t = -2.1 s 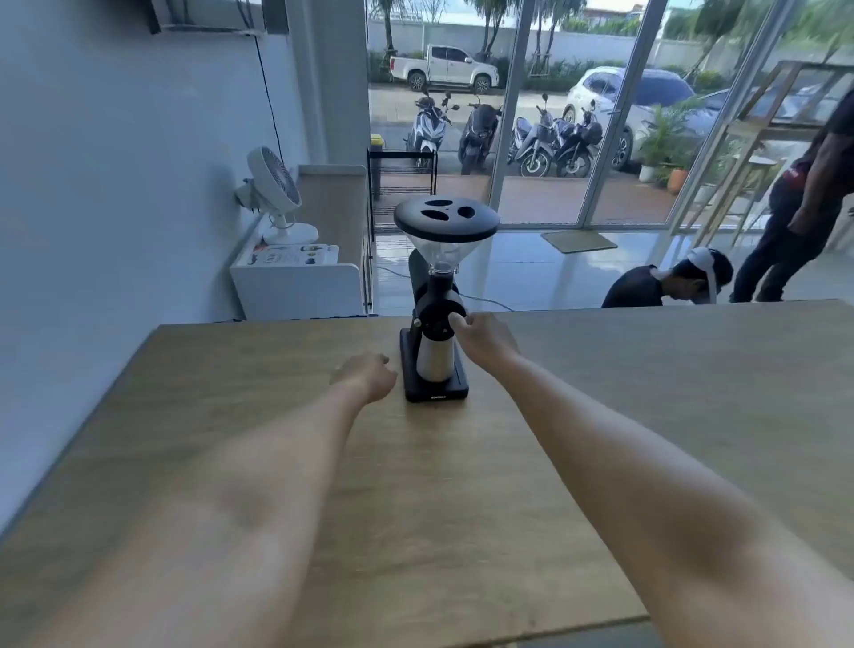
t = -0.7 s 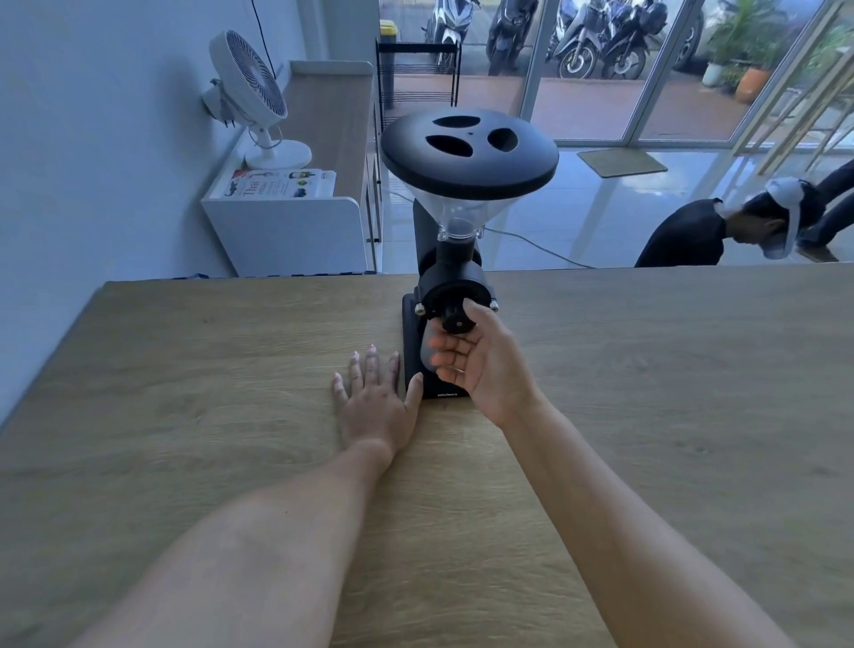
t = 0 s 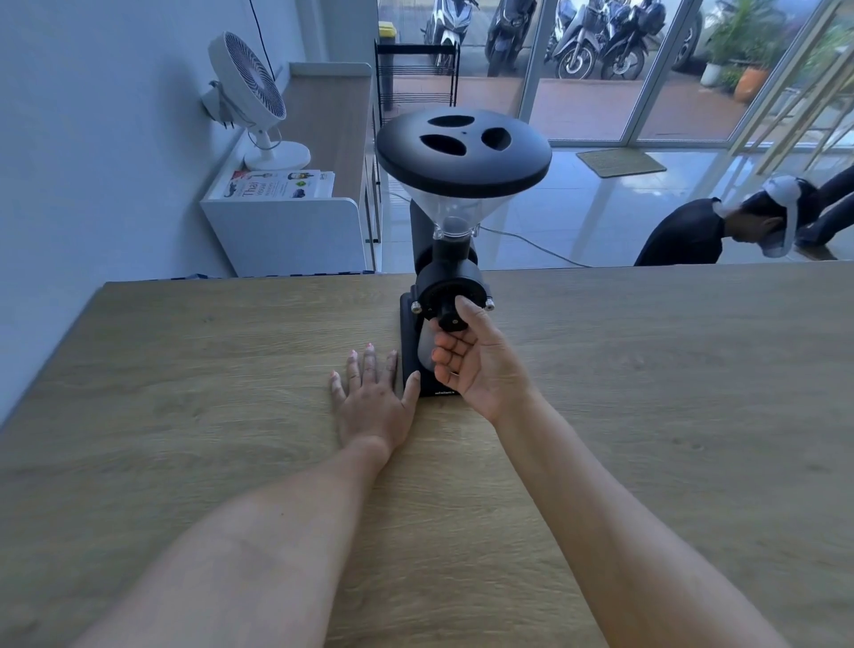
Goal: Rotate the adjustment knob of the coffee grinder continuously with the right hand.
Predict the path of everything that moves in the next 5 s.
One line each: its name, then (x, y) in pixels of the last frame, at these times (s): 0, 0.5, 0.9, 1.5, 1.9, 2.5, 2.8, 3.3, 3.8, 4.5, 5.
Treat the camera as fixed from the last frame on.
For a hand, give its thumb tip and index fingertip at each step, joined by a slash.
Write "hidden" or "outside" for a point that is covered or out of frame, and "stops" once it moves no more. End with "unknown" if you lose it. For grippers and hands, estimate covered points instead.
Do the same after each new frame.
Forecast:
right hand: (452, 302)/(430, 327) (451, 302)/(432, 328) (449, 302)/(440, 328) (446, 302)/(443, 328) (442, 302)/(447, 327) (441, 303)/(452, 327) (439, 303)/(454, 329) (442, 300)/(444, 326) (456, 299)/(430, 329) (452, 297)/(438, 326) (448, 296)/(441, 327)

